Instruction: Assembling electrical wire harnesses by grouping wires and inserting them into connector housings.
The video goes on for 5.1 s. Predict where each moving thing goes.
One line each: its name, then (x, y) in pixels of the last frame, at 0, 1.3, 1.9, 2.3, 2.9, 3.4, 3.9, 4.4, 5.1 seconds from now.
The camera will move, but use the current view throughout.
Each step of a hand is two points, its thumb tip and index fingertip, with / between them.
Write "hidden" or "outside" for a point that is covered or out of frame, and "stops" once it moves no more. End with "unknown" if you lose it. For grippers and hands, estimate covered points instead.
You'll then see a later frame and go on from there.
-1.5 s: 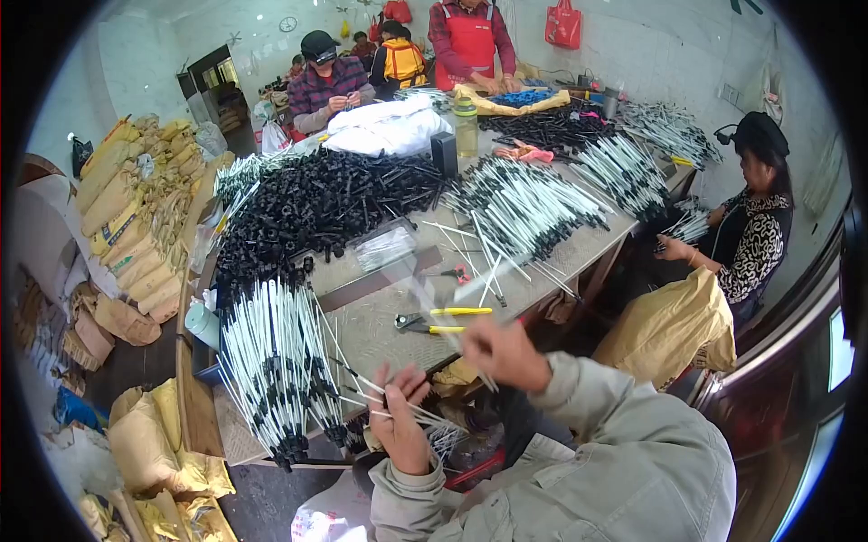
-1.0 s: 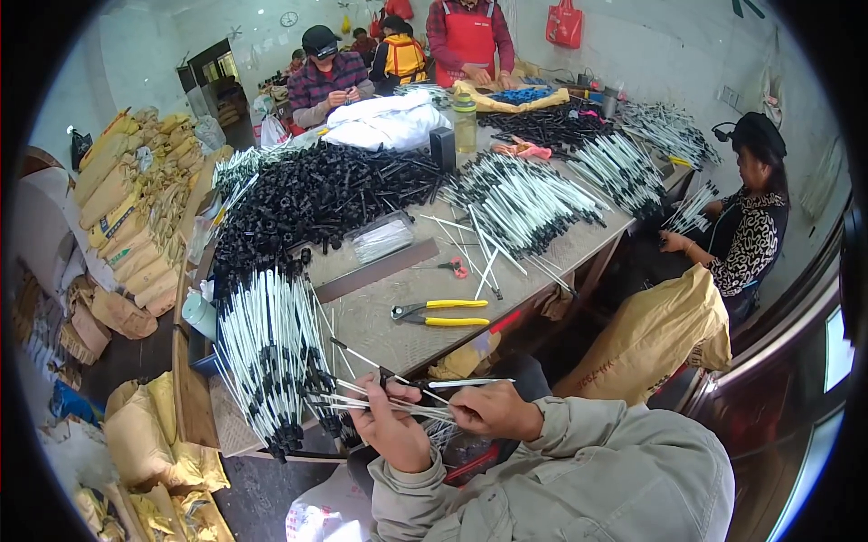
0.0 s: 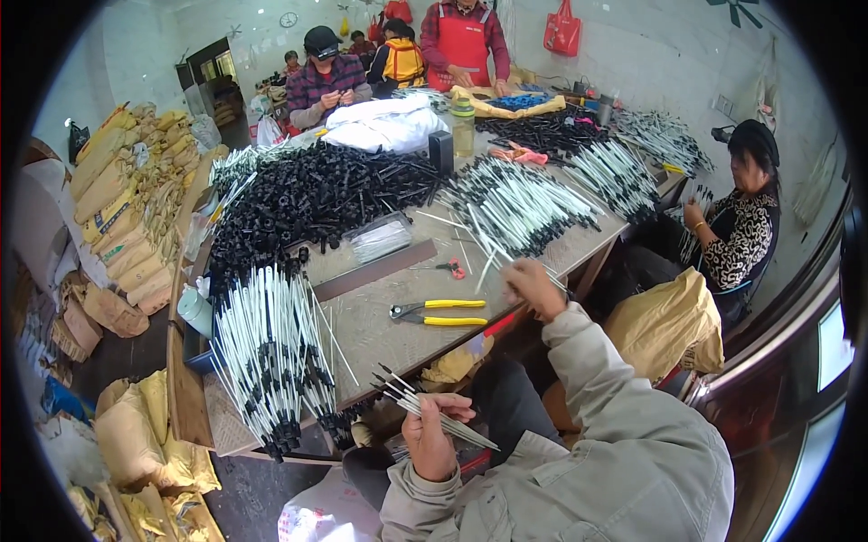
bundle of white rods with black tips: (431, 413) (391, 408) (462, 355) (456, 347) (475, 352) (447, 375) (492, 385) (456, 366) (430, 385)
white hinged rod with black joints: (491, 264) (469, 326) (479, 335) (493, 357) hidden hidden hidden hidden hidden
white hinged rod with black joints: hidden hidden hidden hidden hidden (505, 247) (491, 228) (552, 306) (425, 355)
left hand: (421, 400)/(451, 401) (358, 383)/(375, 374) (471, 344)/(472, 336) (454, 309)/(462, 316) (442, 305)/(444, 308) (386, 343)/(417, 334) (472, 354)/(496, 367) (431, 340)/(447, 327) (411, 360)/(415, 350)
right hand: (504, 271)/(510, 279) (533, 338)/(527, 347) (519, 376)/(515, 378) (527, 397)/(526, 396) (462, 266)/(477, 264) (503, 244)/(506, 248) (509, 232)/(506, 245) (582, 348)/(571, 361) (509, 308)/(506, 295)

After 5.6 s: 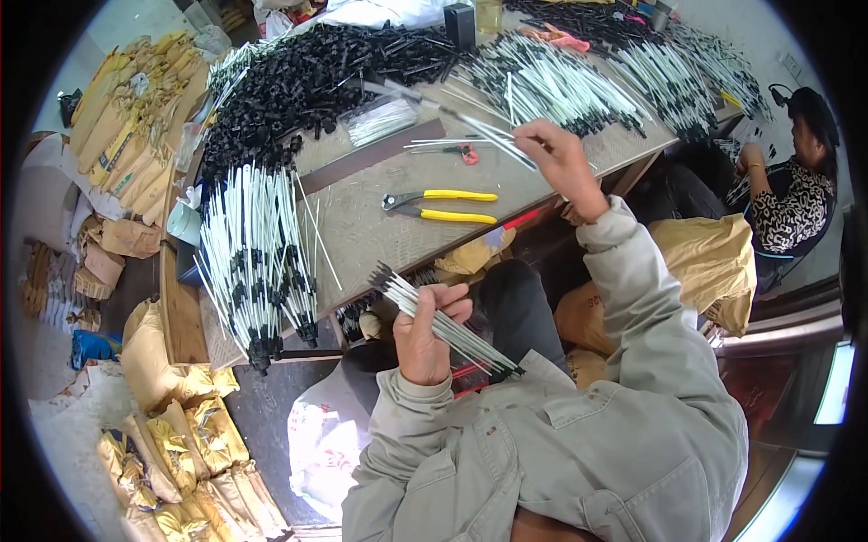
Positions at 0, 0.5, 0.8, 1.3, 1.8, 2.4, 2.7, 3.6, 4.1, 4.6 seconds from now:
bundle of white rods with black tips: (442, 322) (467, 284) (447, 293) (426, 318) (451, 319) (404, 297) (403, 294) (418, 306) (434, 302) (441, 305)
white hinged rod with black joints: (468, 122) (512, 274) (473, 290) hidden hidden hidden hidden hidden hidden hidden
white hinged rod with black joints: hidden hidden hidden hidden (571, 35) (436, 273) hidden hidden hidden hidden
left hand: (419, 292)/(442, 289) (443, 249)/(465, 236) (423, 260)/(433, 266) (385, 303)/(385, 281) (458, 302)/(470, 292) (407, 280)/(404, 258) (404, 276)/(393, 259) (451, 309)/(451, 287) (467, 318)/(468, 300) (474, 320)/(475, 301)
right hand: (526, 144)/(521, 142) (551, 314)/(544, 322) (526, 320)/(519, 320) (530, 81)/(537, 79) (605, 50)/(600, 49) (501, 285)/(498, 280) (478, 292)/(475, 297) (475, 285)/(474, 255) (455, 308)/(450, 294) (459, 305)/(457, 290)

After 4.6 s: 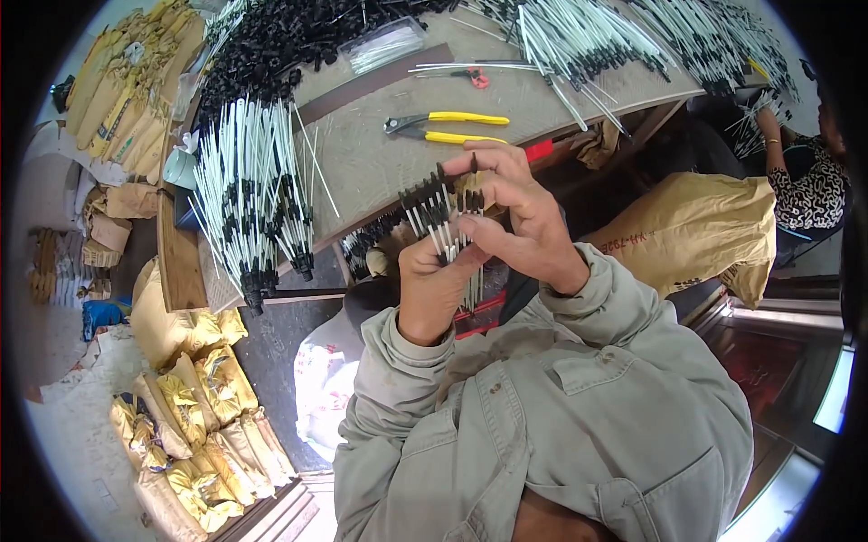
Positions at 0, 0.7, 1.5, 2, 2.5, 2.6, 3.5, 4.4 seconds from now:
bundle of white rods with black tips: (445, 228) (449, 277) (408, 359) (407, 221) (406, 222) (407, 218) (404, 233) (388, 197)
left hand: (482, 246)/(483, 226) (495, 312)/(500, 275) (401, 385)/(454, 352) (441, 259)/(452, 231) (430, 250)/(443, 232) (436, 252)/(447, 231) (428, 263)/(440, 237) (411, 220)/(425, 203)
right hand: (465, 227)/(463, 210) (452, 163)/(418, 149) (470, 284)/(399, 277) (385, 121)/(371, 90) (358, 105)/(343, 103) (357, 79)/(353, 82) (412, 167)/(407, 161) (381, 42)/(382, 42)

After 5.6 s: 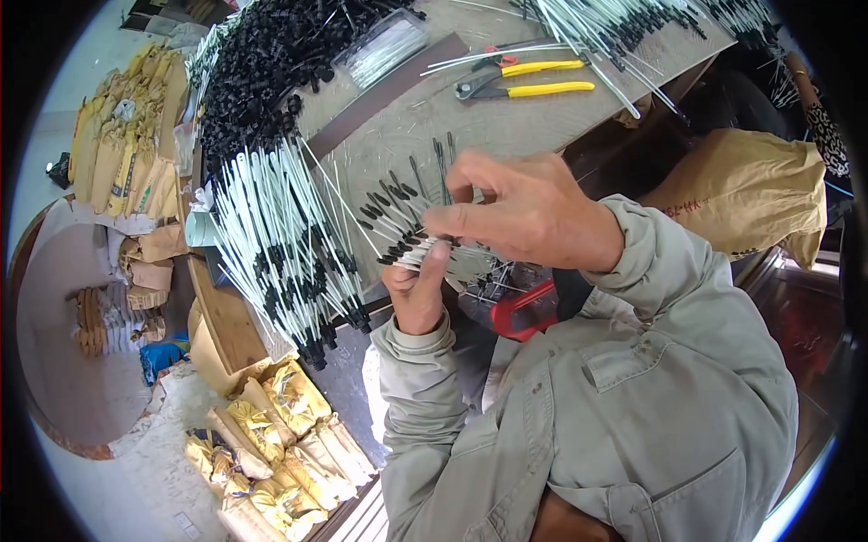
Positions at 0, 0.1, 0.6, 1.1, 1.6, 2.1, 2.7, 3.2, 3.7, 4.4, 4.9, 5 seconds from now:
left hand: (437, 246)/(441, 236) (439, 253)/(441, 246) (431, 252)/(442, 242) (429, 255)/(440, 248) (419, 256)/(435, 255) (425, 258)/(437, 246) (410, 282)/(434, 217) (407, 277)/(431, 218) (408, 273)/(448, 226) (405, 290)/(444, 228) (407, 277)/(448, 226) (419, 278)/(448, 231)
right hand: (475, 222)/(444, 218) (476, 225)/(442, 219) (468, 232)/(443, 220) (468, 229)/(444, 226) (462, 240)/(415, 238) (478, 239)/(423, 240) (472, 250)/(422, 248) (472, 253)/(420, 248) (467, 252)/(422, 245) (458, 261)/(416, 244) (460, 257)/(417, 254) (460, 258)/(415, 256)

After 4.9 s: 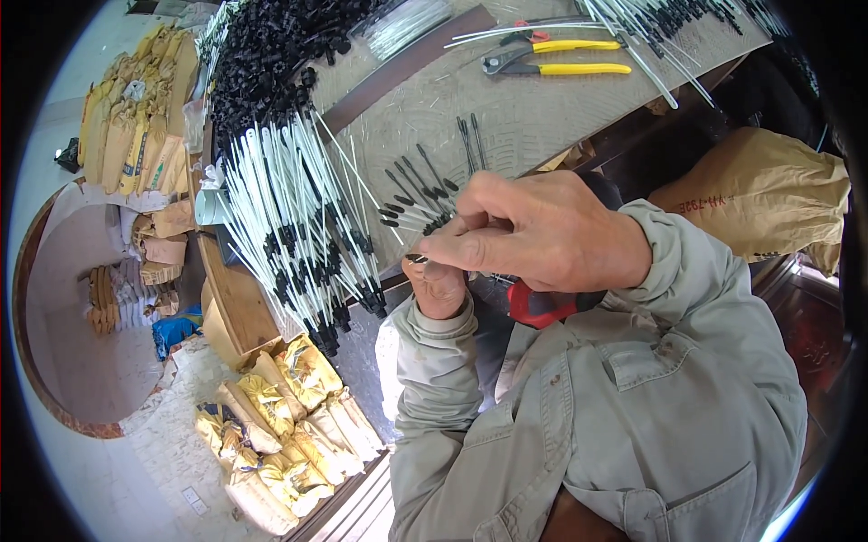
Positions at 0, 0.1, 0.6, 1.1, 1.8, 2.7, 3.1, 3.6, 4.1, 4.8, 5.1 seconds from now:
bundle of white rods with black tips: (427, 220) (428, 221) (431, 220) (429, 221) (428, 220) (462, 207) (469, 204) (454, 203) stops
thin metal wire: hidden hidden hidden hidden hidden (481, 237) (499, 219) (455, 213) (442, 222) stops
left hand: (427, 264)/(471, 208) (440, 265)/(471, 213) (453, 290)/(476, 220) (466, 279)/(473, 226) (478, 240)/(472, 225) (503, 243)/(503, 212) (508, 240)/(510, 210) (492, 225)/(497, 203) stops
right hand: (486, 245)/(439, 241) (485, 247)/(437, 243) (485, 251)/(437, 245) (487, 251)/(439, 241) (465, 247)/(420, 234) (409, 46)/(412, 44) (415, 14)/(414, 11) (516, 144)/(480, 140) (519, 149)/(472, 140) (476, 165)/(461, 156) (466, 165)/(458, 157)

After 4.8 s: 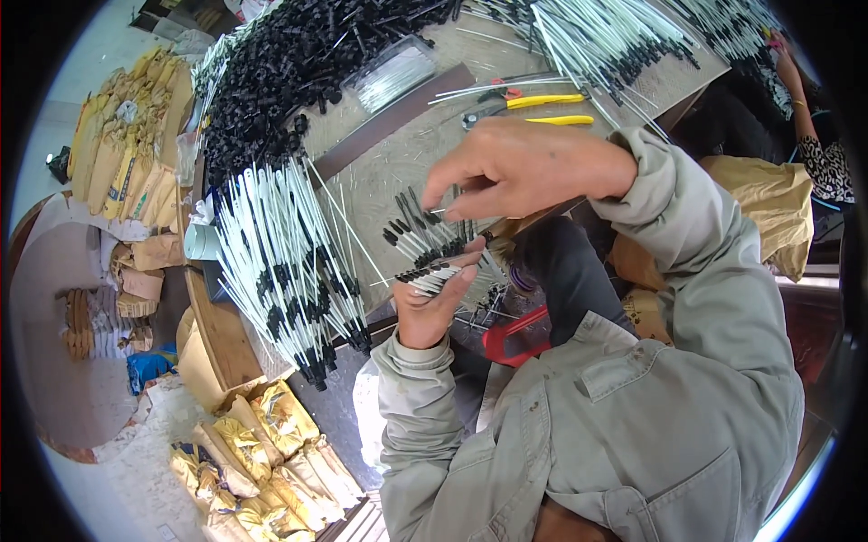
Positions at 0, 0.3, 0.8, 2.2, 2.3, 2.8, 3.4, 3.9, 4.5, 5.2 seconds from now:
bundle of white rods with black tips: (437, 249) (434, 250) (432, 247) (431, 253) (432, 254) (429, 258) (429, 251) (435, 245) (446, 246) (452, 237)
thin metal wire: (431, 266) (433, 262) (437, 259) (415, 262) (416, 262) (413, 263) (413, 256) (423, 245) (442, 238) hidden
black plastic connector: hidden hidden hidden (452, 112) (453, 126) (464, 199) hidden hidden hidden hidden
left hand: (473, 269)/(475, 252) (470, 268)/(475, 250) (467, 270)/(471, 255) (464, 269)/(434, 229) (464, 269)/(434, 229) (467, 268)/(439, 221) (464, 259)/(443, 223) (468, 256)/(445, 220) (472, 259)/(474, 242) (491, 262)/(458, 202)
right hand: (461, 210)/(448, 202) (453, 211)/(445, 203) (430, 108)/(434, 105) (441, 94)/(447, 98) (439, 109)/(436, 115) (448, 220)/(450, 208) (488, 209)/(454, 196) (496, 197)/(451, 189) (517, 199)/(456, 187) (524, 193)/(466, 190)

